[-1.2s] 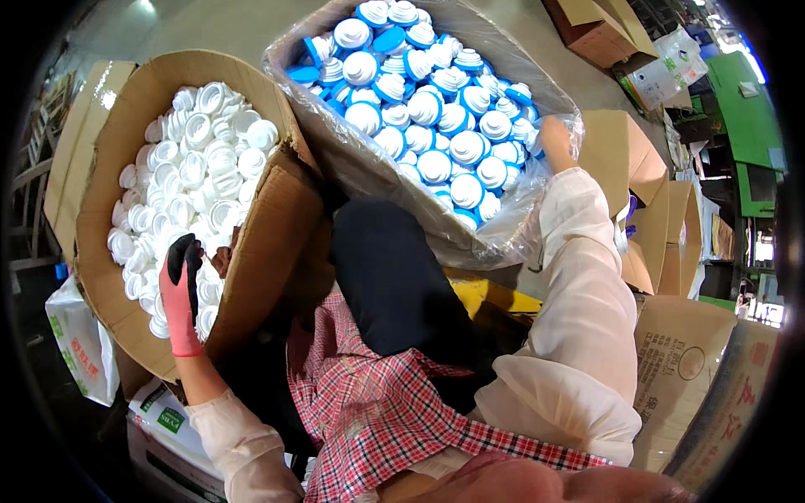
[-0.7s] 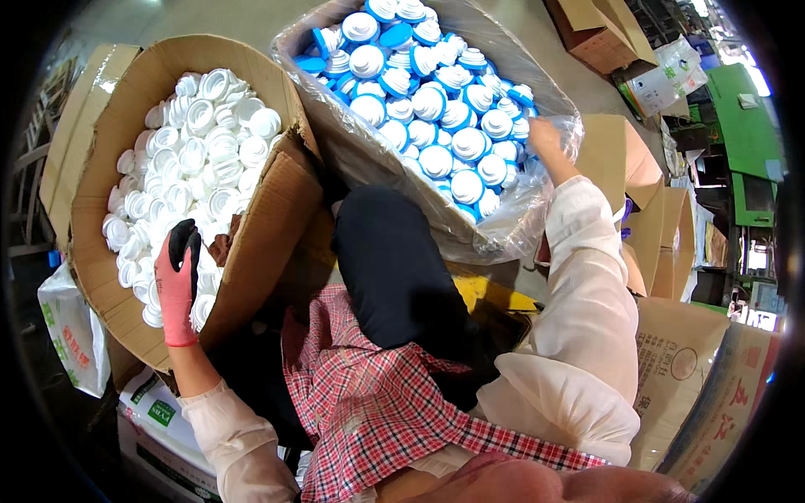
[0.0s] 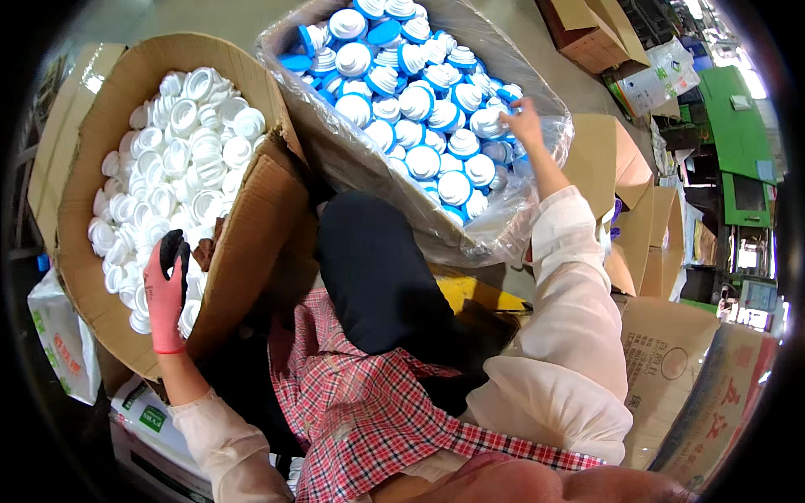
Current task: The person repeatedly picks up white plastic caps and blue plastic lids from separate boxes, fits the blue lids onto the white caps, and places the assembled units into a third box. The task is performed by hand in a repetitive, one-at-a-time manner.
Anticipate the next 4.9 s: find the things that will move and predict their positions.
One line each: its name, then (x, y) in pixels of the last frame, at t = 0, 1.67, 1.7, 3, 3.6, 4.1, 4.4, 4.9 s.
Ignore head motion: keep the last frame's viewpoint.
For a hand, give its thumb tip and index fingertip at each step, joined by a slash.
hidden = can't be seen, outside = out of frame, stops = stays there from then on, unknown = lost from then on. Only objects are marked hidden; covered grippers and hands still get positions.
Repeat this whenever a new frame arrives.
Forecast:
clear plastic box liner: (419, 132) (451, 154) (452, 153) (435, 112) stops
left hand: (179, 252)/(171, 232) (194, 257)/(189, 232) (193, 258)/(187, 233) (167, 255)/(157, 239) (173, 251)/(170, 236) (157, 269)/(150, 250) (146, 303)/(135, 286) (174, 426)/(168, 428)
right hand: (504, 122)/(517, 112) (555, 127)/(550, 120) (556, 127)/(550, 120) (196, 285)/(187, 282) (199, 279)/(194, 273) (195, 287)/(185, 287) (194, 282)/(185, 282) (214, 275)/(206, 273)

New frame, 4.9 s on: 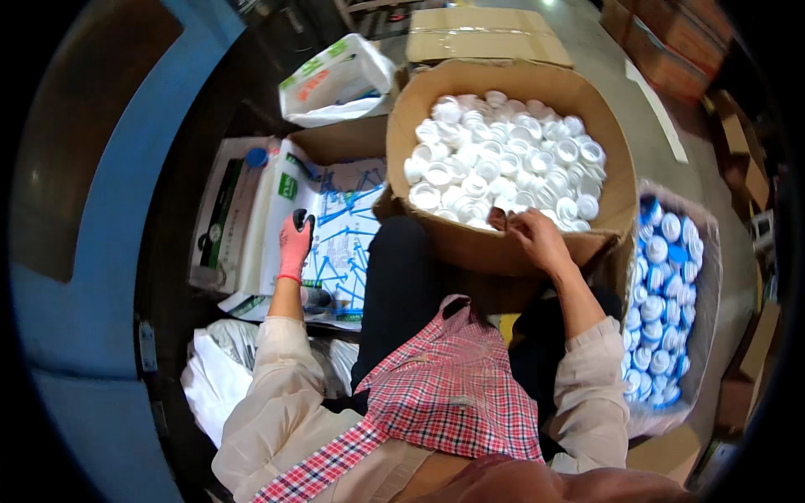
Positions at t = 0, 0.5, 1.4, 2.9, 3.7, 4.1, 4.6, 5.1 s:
brown cloth: (499, 219) (499, 219) (499, 219) (499, 219) (499, 219) (521, 251) (505, 153) (517, 186)
blue plastic lid: hidden (314, 177) (328, 172) (355, 202) (372, 221) (361, 172) (472, 146) (512, 162)
blue plastic lid: hidden hidden hidden hidden (367, 215) (355, 157) (458, 176) (578, 209)
left hand: (309, 220)/(301, 214) (296, 210)/(288, 205) (316, 174)/(314, 177) (352, 199)/(346, 195) (369, 217)/(359, 212) (346, 175)/(340, 163) (465, 140)/(479, 124) (516, 164)/(526, 161)
right hand: (514, 232)/(511, 225) (472, 208)/(475, 206) (476, 211)/(477, 211) (469, 220)/(469, 217) (472, 224)/(475, 219) (525, 253)/(520, 239) (518, 176)/(516, 150) (501, 189)/(497, 168)

